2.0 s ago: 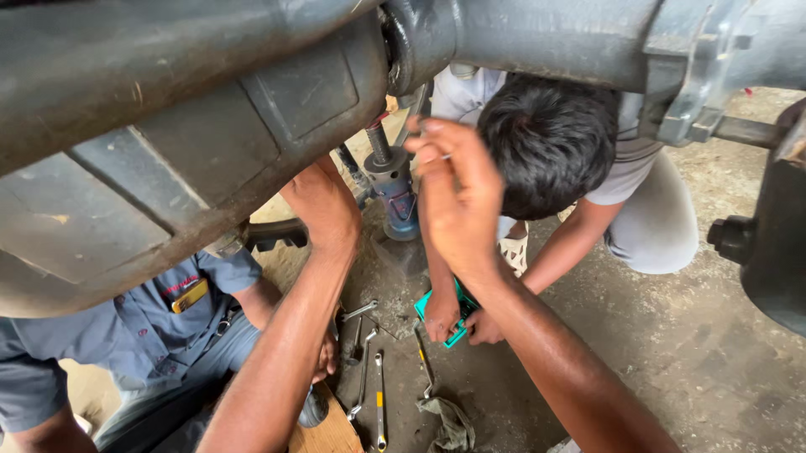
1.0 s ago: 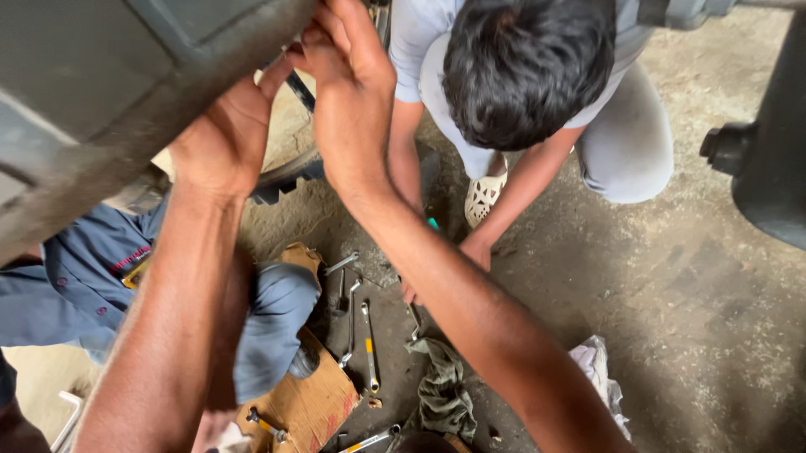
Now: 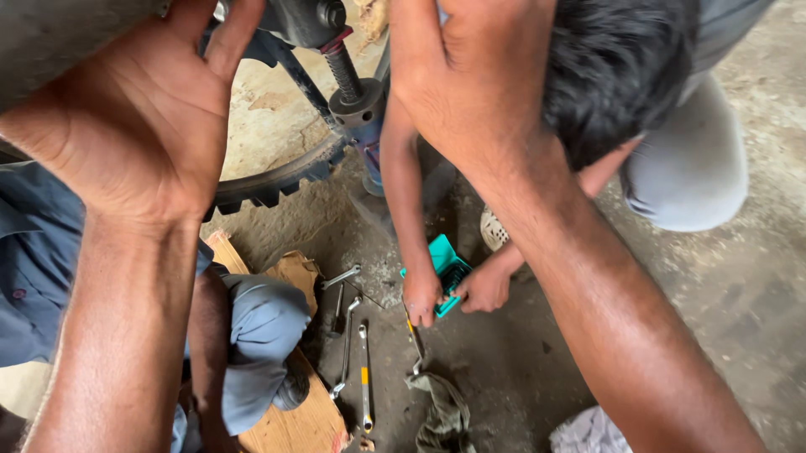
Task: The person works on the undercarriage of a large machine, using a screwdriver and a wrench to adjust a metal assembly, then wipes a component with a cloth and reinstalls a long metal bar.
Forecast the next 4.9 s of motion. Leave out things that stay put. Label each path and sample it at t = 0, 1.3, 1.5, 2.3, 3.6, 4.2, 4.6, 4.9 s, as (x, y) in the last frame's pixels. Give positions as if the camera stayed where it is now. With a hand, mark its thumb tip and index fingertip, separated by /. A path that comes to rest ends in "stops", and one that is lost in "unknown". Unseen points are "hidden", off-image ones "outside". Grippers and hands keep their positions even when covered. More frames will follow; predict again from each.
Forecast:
left hand: outside outside outside/(43, 8) (106, 110)/(105, 81) outside outside outside outside

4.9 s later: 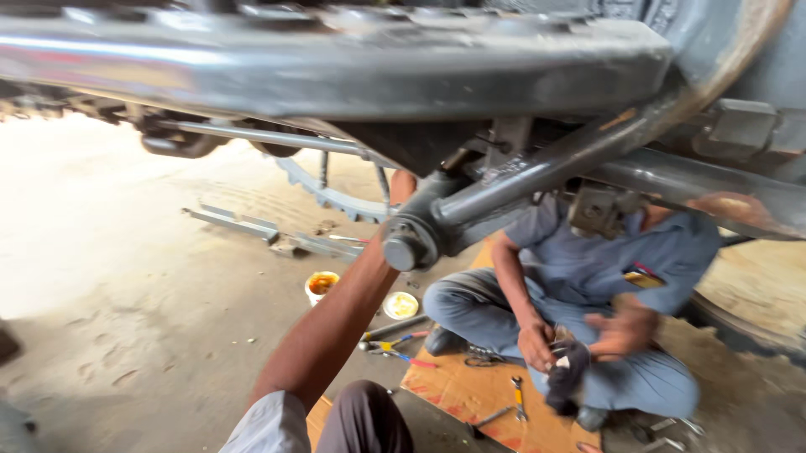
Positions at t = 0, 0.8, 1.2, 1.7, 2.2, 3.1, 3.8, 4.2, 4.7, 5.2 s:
T-handle socket wrench: hidden hidden hidden hidden outside (575, 282) (576, 255) (577, 257) (568, 258) (603, 264)
left hand: (427, 161)/(440, 163) (289, 191)/(294, 186) (334, 222)/(342, 216) outside outside (536, 346)/(556, 343) (548, 298)/(562, 294) (541, 311)/(529, 298) (538, 333)/(521, 330) (600, 292)/(587, 280)
right hand: (549, 423)/(544, 412) (534, 433)/(529, 426) (517, 435)/(524, 425) (521, 451)/(533, 443) outside/(529, 452) (603, 226)/(602, 209) (552, 341)/(553, 322) (563, 328)/(554, 310) (553, 327)/(551, 323) (562, 349)/(566, 350)

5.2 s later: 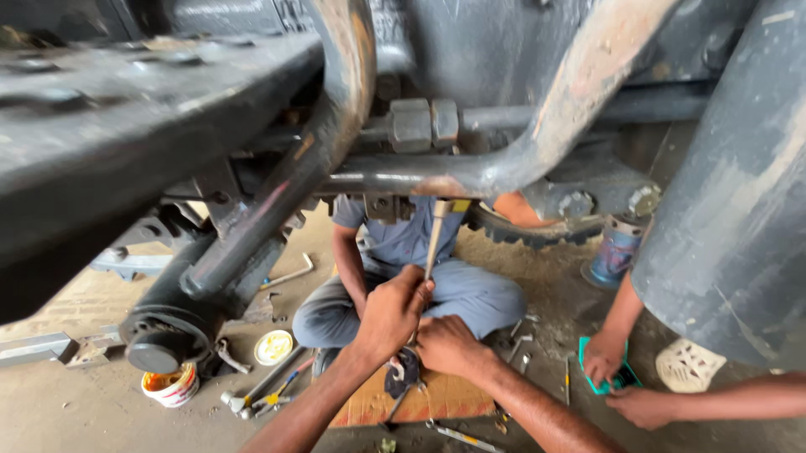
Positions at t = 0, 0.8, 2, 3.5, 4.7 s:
T-handle socket wrench: (431, 258) (407, 249) (406, 256) (399, 246) (372, 383)
left hand: (428, 285)/(418, 277) (419, 236)/(416, 240) (415, 227)/(418, 224) (408, 293)/(392, 283) (354, 401)/(353, 398)
right hand: (424, 339)/(428, 338) (401, 299)/(412, 301) (406, 270)/(412, 261) (411, 295)/(415, 293) (448, 426)/(451, 418)

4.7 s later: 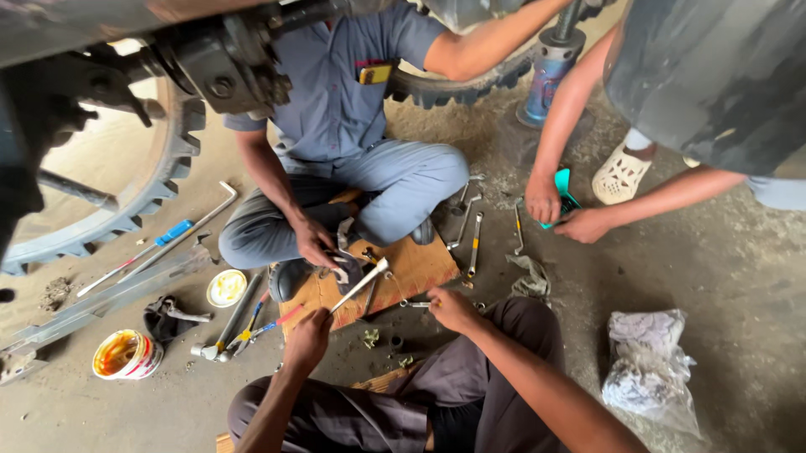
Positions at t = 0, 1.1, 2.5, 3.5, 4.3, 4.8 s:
T-handle socket wrench: (350, 293) (329, 362) stops
grey-green rag: (530, 277) (530, 277) (358, 322) (317, 262) outside hidden
left hand: (331, 318)/(330, 316) (326, 322)/(324, 311) (345, 308)/(367, 305) (322, 257)/(357, 235) outside outside
right hand: (429, 306)/(431, 299) (576, 309)/(580, 291) (369, 323)/(364, 307) (353, 264)/(336, 242) (335, 67)/outside outside

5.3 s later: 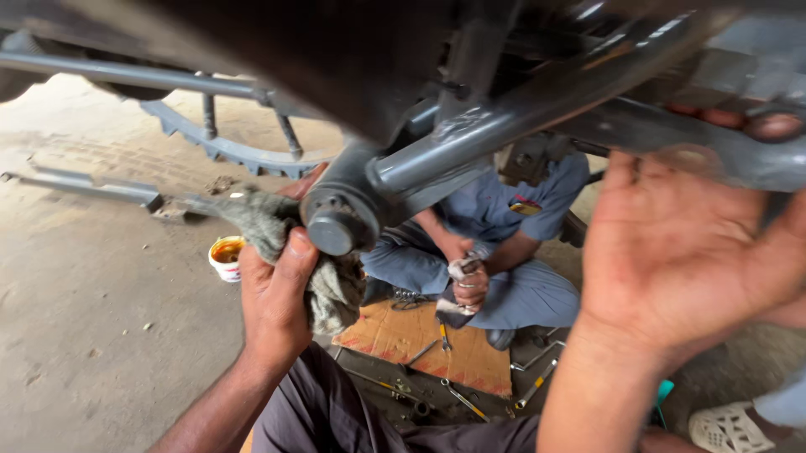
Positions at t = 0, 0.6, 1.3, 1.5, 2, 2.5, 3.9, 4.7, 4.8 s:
grey-green rag: (296, 252) (442, 314) (419, 361) (451, 357) (492, 401) stops
long grey metal bar: (166, 205) (166, 205) (166, 205) (166, 205) (284, 240) (370, 260) (541, 226) outside outside
left hand: (307, 232)/(320, 182) (436, 331)/(455, 330) (420, 349)/(424, 347) (438, 355)/(440, 356) (234, 233)/(256, 237) (333, 261)/(339, 262) (389, 217)/(390, 218) (444, 201)/(439, 213) (441, 203)/(441, 206)
right hand: outside/(794, 111) (453, 330)/(461, 314) (428, 364)/(426, 347) (469, 364)/(470, 346) (424, 354)/(426, 342) (387, 276)/(384, 274) (600, 260)/(569, 240) (664, 250)/(636, 230) (663, 243)/(644, 226)

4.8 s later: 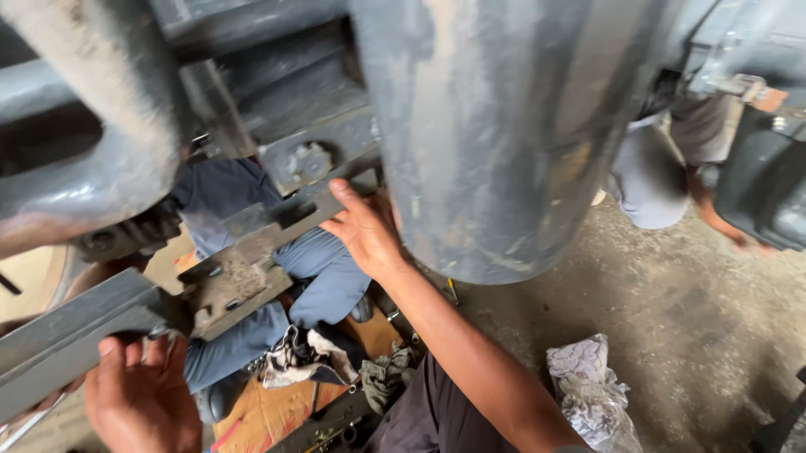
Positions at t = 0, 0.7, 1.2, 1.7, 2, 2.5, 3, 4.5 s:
long grey metal bar: (229, 279) (210, 248) (206, 250) (204, 244) (213, 246) (218, 248) (182, 253) (179, 252)
left hand: (111, 349)/(121, 347) (77, 306)/(91, 311) (86, 293)/(116, 288) (97, 282)/(105, 268) (80, 285)/(98, 282) (80, 283)/(109, 272) (131, 293)/(172, 263) (106, 271)/(122, 244)
right hand: (341, 187)/(326, 179) (328, 181)/(324, 175) (340, 159)/(330, 147) (347, 157)/(339, 140) (338, 161)/(330, 142) (339, 159)/(335, 138) (322, 168)/(311, 152) (314, 150)/(300, 131)

